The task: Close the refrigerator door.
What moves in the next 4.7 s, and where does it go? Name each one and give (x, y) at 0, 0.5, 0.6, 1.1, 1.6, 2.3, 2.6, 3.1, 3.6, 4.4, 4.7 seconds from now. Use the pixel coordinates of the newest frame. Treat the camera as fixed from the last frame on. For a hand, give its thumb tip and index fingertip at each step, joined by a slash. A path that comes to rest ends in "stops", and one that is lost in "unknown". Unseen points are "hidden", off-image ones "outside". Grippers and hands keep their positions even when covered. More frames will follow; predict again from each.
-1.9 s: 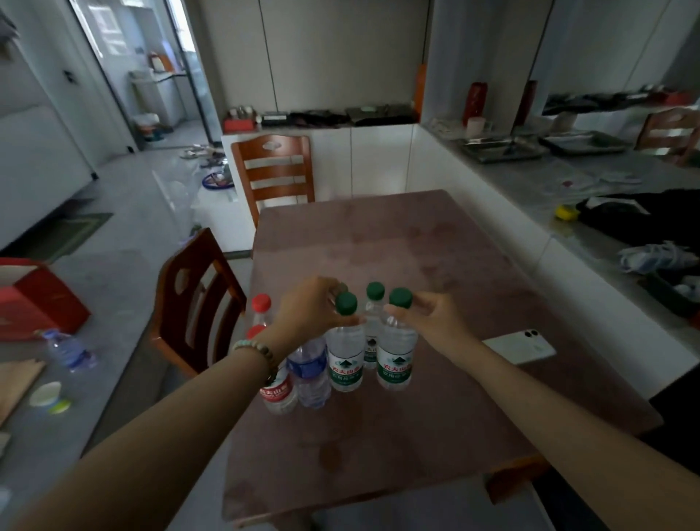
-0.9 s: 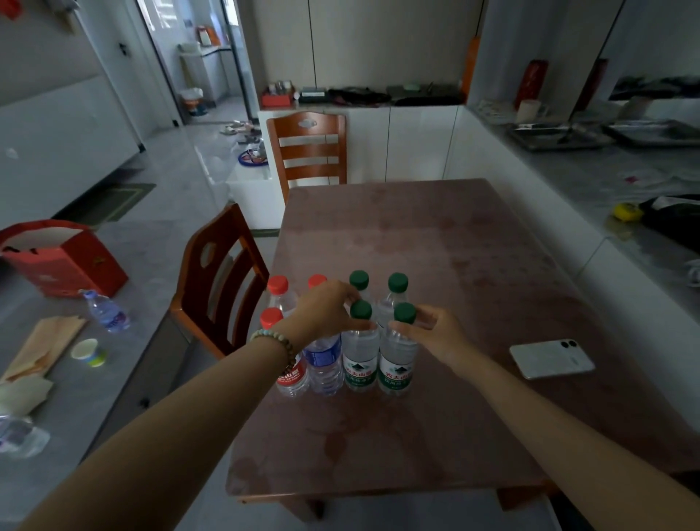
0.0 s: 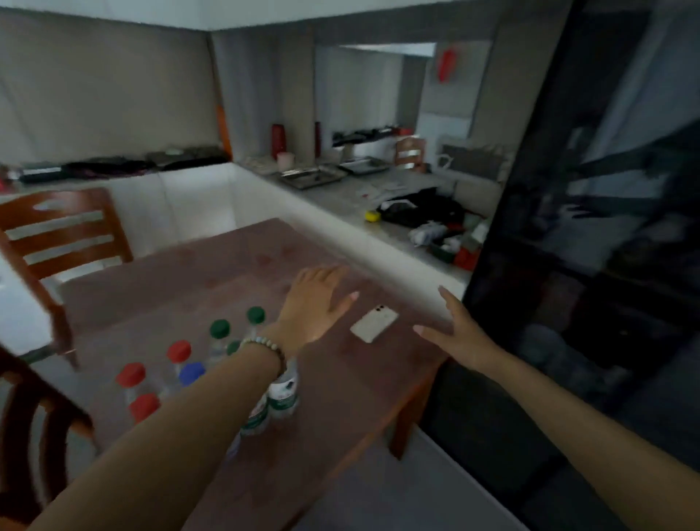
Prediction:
left hand: (360, 291)/(348, 264) outside unknown

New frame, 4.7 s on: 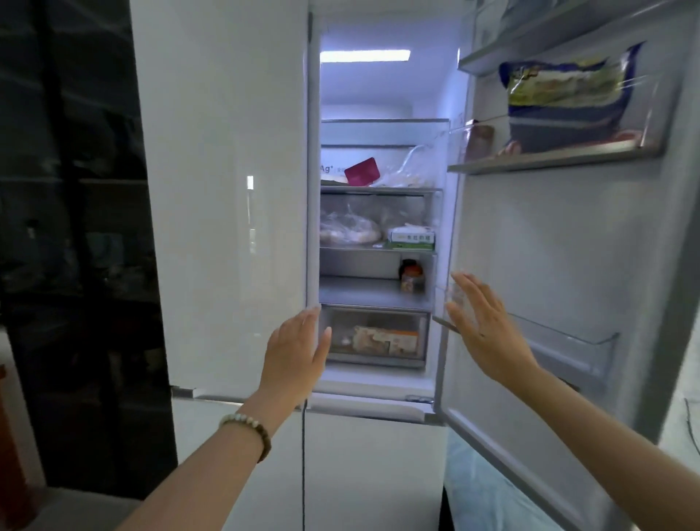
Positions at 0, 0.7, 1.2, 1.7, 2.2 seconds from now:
white right refrigerator door: (563, 235) (590, 250) (549, 243) (430, 240) (398, 244)
left hand: (329, 329)/(319, 305) (686, 330)/(648, 298) (673, 305)/(579, 258) (434, 262)/(398, 239) (330, 242)/(308, 227)
right hand: (449, 304)/(451, 270) outside outside/(699, 262) (442, 290)/(440, 255) (355, 272)/(353, 246)

